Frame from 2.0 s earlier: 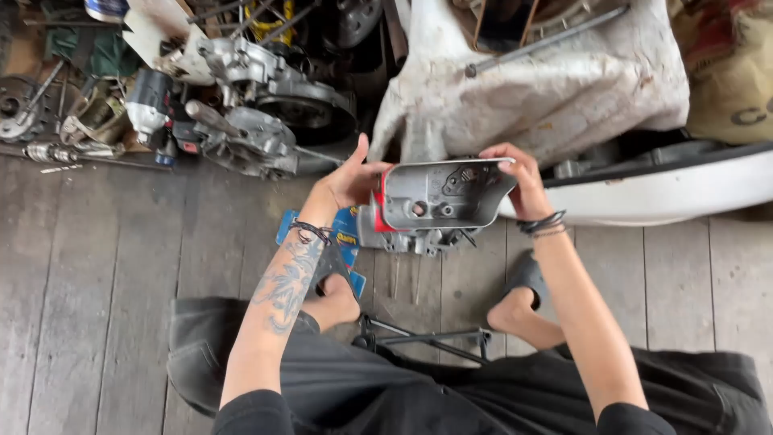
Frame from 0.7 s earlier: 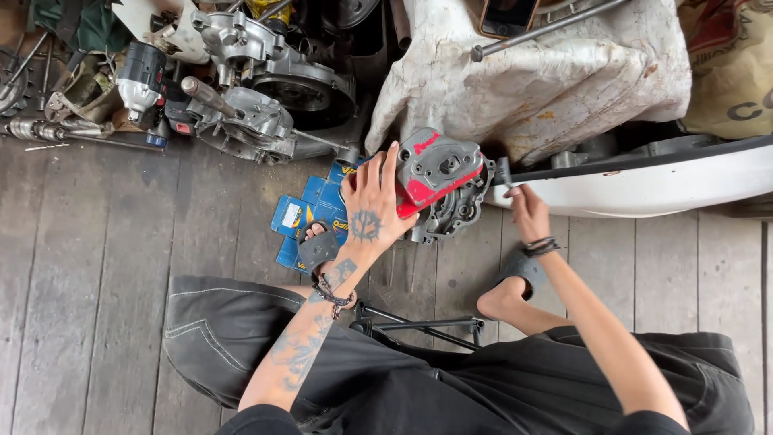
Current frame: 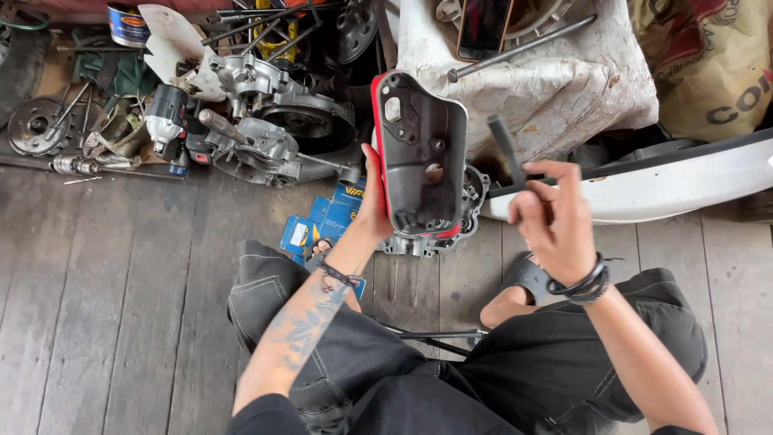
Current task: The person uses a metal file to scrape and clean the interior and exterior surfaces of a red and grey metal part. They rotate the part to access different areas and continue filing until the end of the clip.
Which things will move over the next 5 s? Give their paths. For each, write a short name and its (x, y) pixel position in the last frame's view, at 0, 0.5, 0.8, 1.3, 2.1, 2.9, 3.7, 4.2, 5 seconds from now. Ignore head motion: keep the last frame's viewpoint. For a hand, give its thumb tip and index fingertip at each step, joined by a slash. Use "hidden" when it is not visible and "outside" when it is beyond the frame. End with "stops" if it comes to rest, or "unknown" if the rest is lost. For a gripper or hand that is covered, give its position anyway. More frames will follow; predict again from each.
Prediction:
red and grey metal housing: (420, 155) (443, 166) (441, 166) (441, 167) (430, 174) (435, 172) (446, 170) (442, 176) (445, 178)
dark file-like brush tool: (515, 167) (477, 194) (478, 172) (442, 211) (434, 201) (440, 197) (450, 181) (444, 188) (452, 180)
left hand: (364, 141)/(439, 154) (392, 147)/(442, 164) (397, 150)/(441, 169) (415, 156)/(447, 169) (406, 144)/(425, 164) (418, 128)/(439, 154) (423, 137)/(435, 150) (420, 141)/(429, 156) (427, 145)/(440, 160)
right hand: (529, 194)/(528, 169) (504, 211)/(484, 193) (505, 190)/(500, 175) (448, 225)/(442, 208) (439, 230)/(434, 206) (450, 218)/(438, 198) (456, 211)/(444, 168) (452, 217)/(439, 179) (458, 210)/(446, 170)

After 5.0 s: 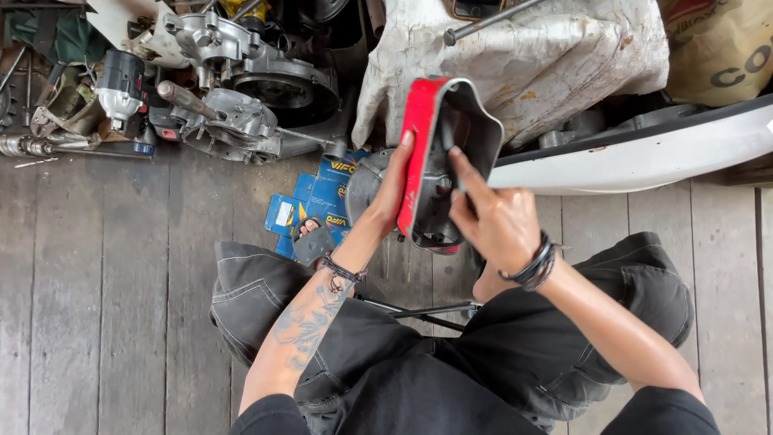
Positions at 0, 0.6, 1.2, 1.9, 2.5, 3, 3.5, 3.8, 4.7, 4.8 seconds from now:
red and grey metal housing: (447, 160) (444, 164) (454, 177) (447, 173) (451, 177) (447, 187) (448, 184) (439, 166) (456, 184) (456, 187)
dark file-like brush tool: (455, 163) (442, 183) (465, 170) (433, 206) (439, 208) (466, 217) (470, 222) (456, 214) (503, 182) (493, 187)
left hand: (430, 126)/(439, 139) (416, 123)/(441, 147) (439, 132)/(450, 152) (435, 124)/(458, 151) (440, 136)/(448, 155) (430, 146)/(431, 170) (432, 143)/(434, 165) (416, 124)/(446, 144) (435, 149)/(456, 185) (433, 152)/(455, 190)
right hand: (461, 195)/(449, 152) (452, 212)/(438, 174) (472, 190)/(459, 152) (446, 237)/(433, 201) (451, 232)/(433, 201) (481, 220)/(457, 205) (479, 230)/(451, 207) (472, 223)/(445, 193) (497, 178)/(487, 180) (493, 185)/(483, 189)

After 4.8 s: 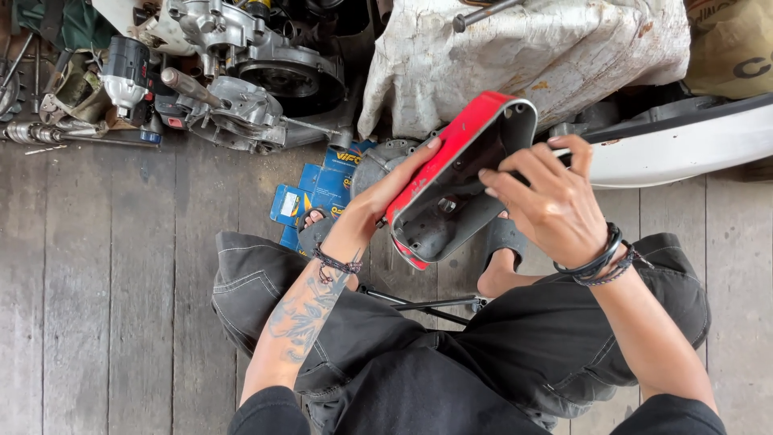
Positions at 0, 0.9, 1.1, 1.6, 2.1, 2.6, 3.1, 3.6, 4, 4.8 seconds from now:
red and grey metal housing: (459, 176) (358, 95) (388, 118) (383, 132) (371, 133) (371, 127) (377, 123) (372, 129) (368, 135) (391, 110)
dark file-like brush tool: (498, 176) (465, 209) (485, 195) (471, 204) (483, 186) (461, 202) (485, 176) (457, 201) (470, 207) (511, 170)
left hand: (436, 140)/(458, 180) (301, 113)/(370, 78) (337, 126)/(404, 93) (326, 166)/(411, 122) (326, 164)/(384, 119) (337, 146)/(373, 110) (324, 143)/(374, 118) (303, 129)/(355, 100) (302, 132)/(353, 92) (393, 155)/(403, 129)
right hand: (498, 174)/(487, 179) (486, 220)/(474, 236) (494, 196)/(480, 209) (478, 206)/(469, 223) (491, 191)/(483, 209) (470, 207)/(466, 215) (481, 184)/(481, 184) (464, 204)/(457, 224) (479, 204)/(477, 227) (513, 176)/(514, 174)

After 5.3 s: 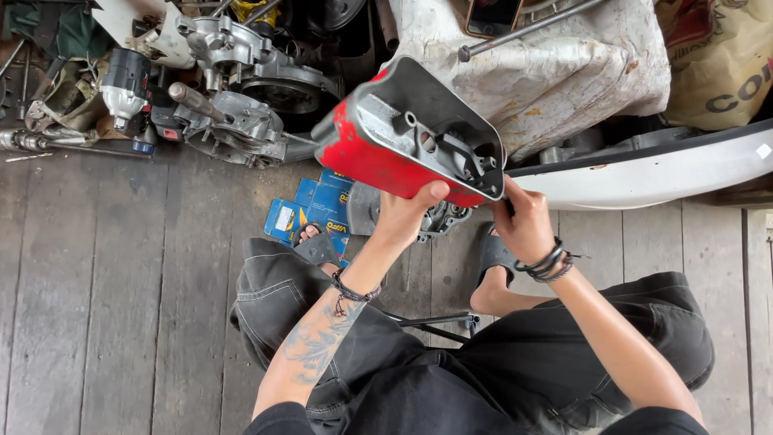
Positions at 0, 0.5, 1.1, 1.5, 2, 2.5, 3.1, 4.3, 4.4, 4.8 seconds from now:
red and grey metal housing: (413, 137) (398, 135) (406, 143) (383, 126) (382, 113) (384, 118) (434, 137) (456, 161) (443, 157) (449, 163)
dark file-like brush tool: (507, 203) (504, 190) (521, 209) (484, 225) (509, 194) (495, 204) (501, 183) (520, 159) (489, 179) (489, 173)
left hand: (446, 194)/(427, 162) (441, 198)/(414, 150) (393, 187)/(396, 151) (358, 160)/(395, 124) (358, 144)/(395, 118) (376, 155)/(393, 130) (458, 169)/(435, 125) (474, 182)/(455, 147) (470, 169)/(427, 140) (473, 176)/(447, 152)
right hand: (493, 195)/(490, 201) (503, 199)/(503, 211) (515, 204)/(511, 203) (495, 225)/(500, 252) (516, 202)/(518, 195) (502, 215)/(503, 203) (519, 197)/(515, 192) (529, 174)/(529, 169) (499, 202)/(499, 194) (494, 206)/(491, 166)

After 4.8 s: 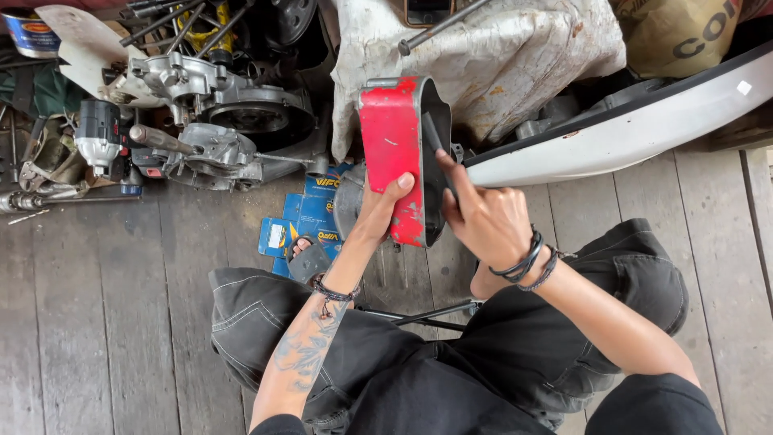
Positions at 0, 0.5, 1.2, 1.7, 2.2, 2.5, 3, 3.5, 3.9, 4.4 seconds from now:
red and grey metal housing: (403, 160) (391, 151) (399, 166) (419, 176) (410, 176) (371, 147) (414, 166) (384, 154) (382, 153) (352, 158)
dark file-like brush tool: (442, 163) (430, 192) (444, 191) (470, 155) (461, 151) (439, 167) (458, 163) (444, 175) (432, 167) (412, 159)
left hand: (425, 169)/(403, 148) (411, 157)/(377, 141) (429, 168)/(385, 140) (421, 186)/(390, 149) (415, 188)/(390, 154) (390, 155)/(367, 130) (423, 184)/(408, 140) (400, 152)/(366, 134) (376, 159)/(376, 148) (301, 140)/(354, 132)
right hand: (453, 194)/(443, 156) (442, 219)/(429, 187) (443, 200)/(435, 177) (480, 170)/(480, 159) (463, 164)/(469, 158) (449, 176)/(449, 170) (457, 174)/(458, 171) (458, 182)/(462, 175) (443, 178)/(446, 171) (431, 176)/(422, 156)

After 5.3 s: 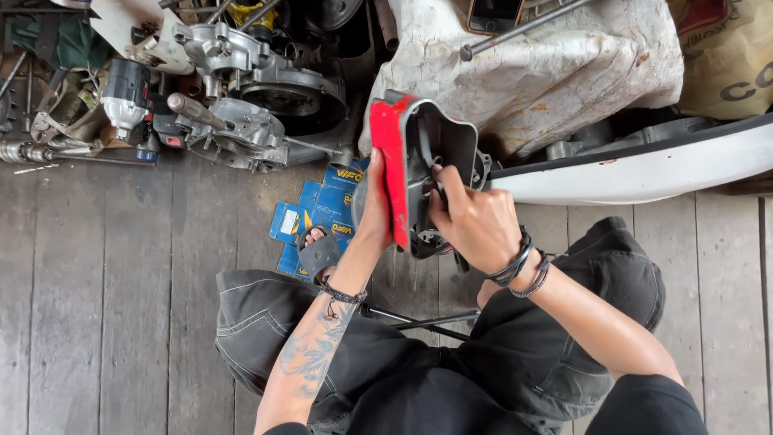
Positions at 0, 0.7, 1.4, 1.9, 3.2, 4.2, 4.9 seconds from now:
red and grey metal housing: (423, 173) (423, 163) (441, 176) (404, 172) (409, 175) (409, 179) (408, 171)
dark file-like brush tool: (435, 179) (425, 184) (436, 183) (412, 197) (422, 157) (414, 195) (420, 190)
left hand: (385, 138)/(413, 141) (387, 123)/(416, 132) (401, 138)/(442, 160) (358, 116)/(421, 138) (372, 144)/(406, 136) (369, 138)/(416, 145) (370, 132)/(411, 137)
right hand: (439, 191)/(439, 180) (437, 200)/(435, 192) (430, 185)/(430, 173) (421, 212)/(410, 202) (445, 187)/(430, 166) (434, 210)/(433, 214) (450, 218)/(430, 205)

